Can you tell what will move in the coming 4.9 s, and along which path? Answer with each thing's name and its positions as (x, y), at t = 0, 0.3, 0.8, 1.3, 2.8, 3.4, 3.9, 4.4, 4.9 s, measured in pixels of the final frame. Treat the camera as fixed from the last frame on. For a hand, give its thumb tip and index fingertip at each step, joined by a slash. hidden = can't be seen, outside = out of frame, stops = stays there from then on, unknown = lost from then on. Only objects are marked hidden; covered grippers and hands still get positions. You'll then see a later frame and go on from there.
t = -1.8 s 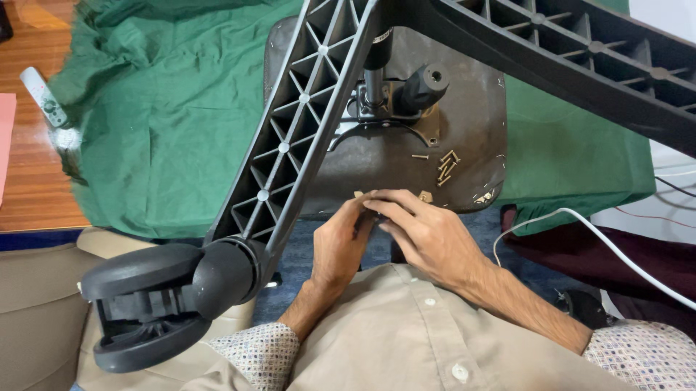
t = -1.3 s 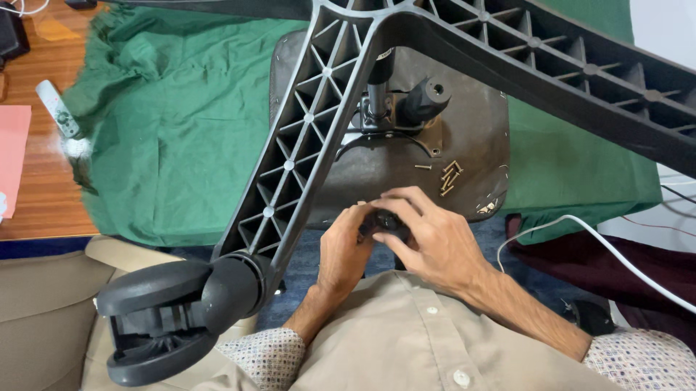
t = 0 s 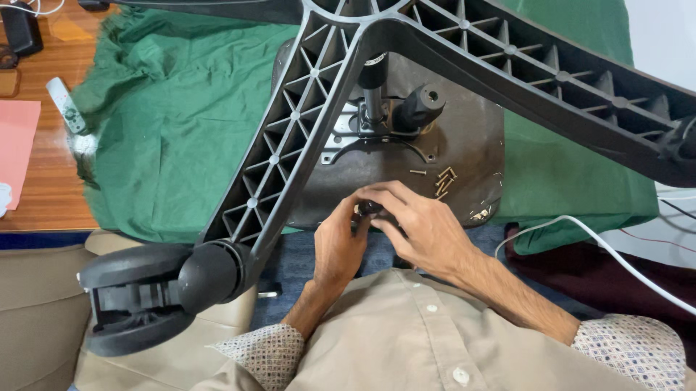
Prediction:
left hand: (370, 216)/(365, 190) (363, 222)/(362, 195) (369, 224)/(358, 191) (371, 231)/(357, 188) (375, 231)/(361, 185) (368, 222)/(360, 184) stops
right hand: (375, 223)/(365, 194) (364, 227)/(373, 200) (366, 225)/(375, 200) (371, 232)/(369, 203) (371, 230)/(361, 204) (368, 229)/(374, 202) (370, 227)/(379, 200) (368, 227)/(377, 199) (369, 222)/(378, 193)

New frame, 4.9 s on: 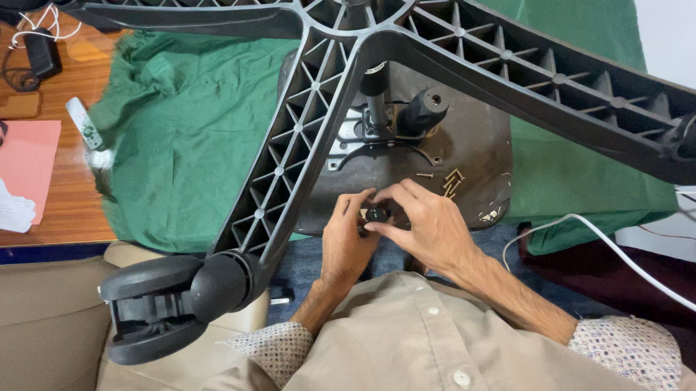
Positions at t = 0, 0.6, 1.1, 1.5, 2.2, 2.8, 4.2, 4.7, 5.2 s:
black-handled screwdriver: (377, 214) (376, 213) (380, 213) (379, 215) (379, 213) (373, 211) (374, 200) (378, 209) (377, 219)
right hand: (374, 228)/(382, 200) (372, 228)/(385, 202) (373, 228)/(384, 201) (374, 231)/(384, 205) (378, 228)/(374, 199) (377, 221)/(367, 193) (376, 218)/(370, 189) (374, 224)/(385, 196) (374, 234)/(377, 207)

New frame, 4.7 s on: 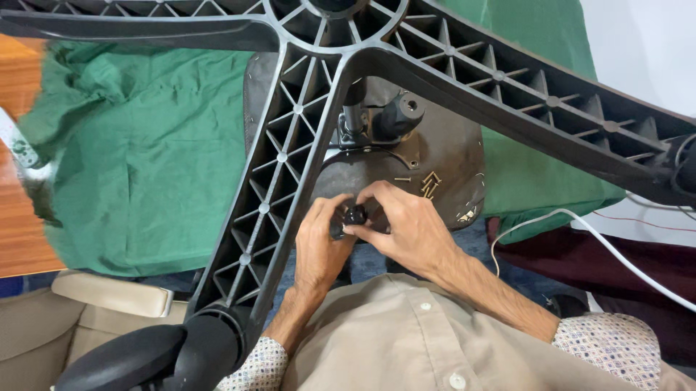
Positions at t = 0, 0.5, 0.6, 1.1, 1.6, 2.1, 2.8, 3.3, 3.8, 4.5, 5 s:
black-handled screwdriver: (356, 215) (355, 226) (356, 225) (360, 221) (365, 217) (366, 210) (351, 240) (352, 231) (358, 223) (351, 231) (361, 226)
left hand: (352, 227)/(346, 198) (353, 233)/(352, 194) (352, 230)/(354, 195) (354, 231)/(351, 197) (359, 233)/(352, 203) (352, 223)/(339, 196) (332, 214)/(350, 222) (334, 210)/(351, 218) (339, 213)/(355, 217) (349, 199)/(358, 218) (346, 207)/(361, 225)
right hand: (352, 231)/(363, 202) (353, 243)/(355, 214) (350, 242)/(356, 213) (353, 236)/(367, 209) (358, 230)/(372, 204) (362, 227)/(367, 200) (359, 254)/(342, 237) (360, 250)/(345, 226) (358, 247)/(354, 217) (359, 246)/(344, 222) (363, 243)/(349, 218)

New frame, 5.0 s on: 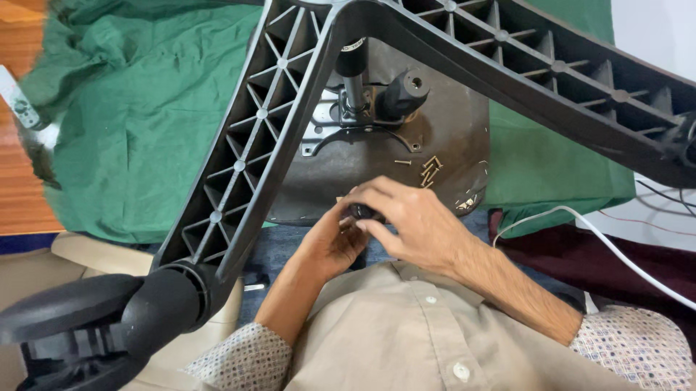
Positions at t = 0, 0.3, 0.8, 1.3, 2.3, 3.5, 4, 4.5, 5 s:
left hand: (348, 193)/(363, 212) (343, 199)/(356, 204) (335, 207)/(352, 211) (342, 204)/(355, 219) (355, 198)/(365, 211) (341, 197)/(355, 210) (342, 197)/(358, 208) (348, 193)/(361, 206) (346, 199)/(357, 207)
right hand: (362, 226)/(349, 199) (364, 220)/(370, 196) (366, 237)/(359, 214) (375, 235)/(359, 215) (362, 235)/(371, 203) (357, 229)/(362, 208) (360, 236)/(351, 201) (364, 234)/(360, 206) (359, 241)/(355, 208)

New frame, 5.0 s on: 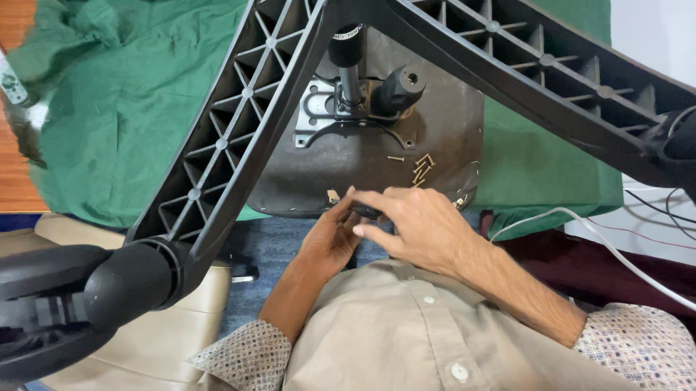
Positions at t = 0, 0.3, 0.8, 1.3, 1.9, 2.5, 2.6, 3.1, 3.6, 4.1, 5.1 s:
left hand: (350, 190)/(361, 198) (340, 202)/(358, 199) (340, 195)/(359, 201) (346, 193)/(362, 206) (341, 193)/(359, 203) (339, 195)/(358, 201) (336, 203)/(358, 200) (334, 197)/(353, 198) (334, 190)/(359, 200) (339, 188)/(356, 194) (349, 194)/(353, 217)
right hand: (362, 231)/(359, 198) (360, 219)/(380, 200) (362, 228)/(366, 203) (361, 232)/(354, 203) (360, 234)/(363, 204) (354, 231)/(365, 205) (357, 226)/(373, 207) (358, 222)/(369, 202) (364, 217)/(374, 202) (360, 215)/(365, 197) (362, 225)/(365, 197)

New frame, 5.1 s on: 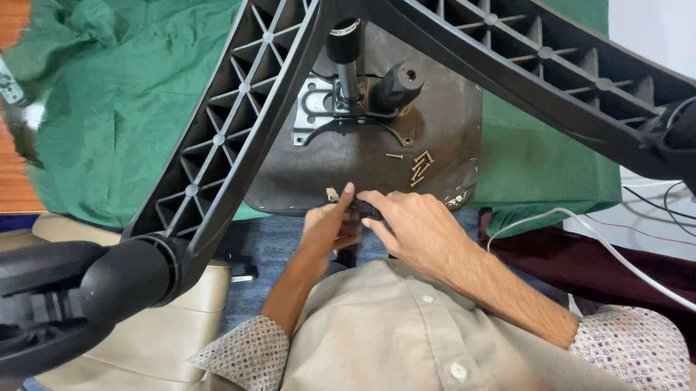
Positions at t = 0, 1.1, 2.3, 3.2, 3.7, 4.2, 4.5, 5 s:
black-handled screwdriver: (365, 209) (432, 189) (457, 157) (446, 145) (449, 141) (445, 140) (443, 140) (428, 146)
black star-shaped chair base with casters: (335, 4) (335, 4) outside outside stops
brass screw: (394, 155) (394, 155) (394, 155) (394, 155) (414, 148) (415, 136) (420, 138) (421, 147)
left hand: (349, 193)/(354, 216) (413, 123)/(415, 110) (482, 60)/(484, 63) (364, 180)/(354, 167) (382, 172)/(373, 168) (384, 164)/(379, 160) stops
right hand: (363, 224)/(366, 197) (425, 188)/(443, 180) (448, 165)/(459, 153) (439, 155)/(450, 146) (440, 151)/(453, 145) (433, 152)/(447, 146) (434, 152)/(446, 137) (419, 160)/(432, 135)

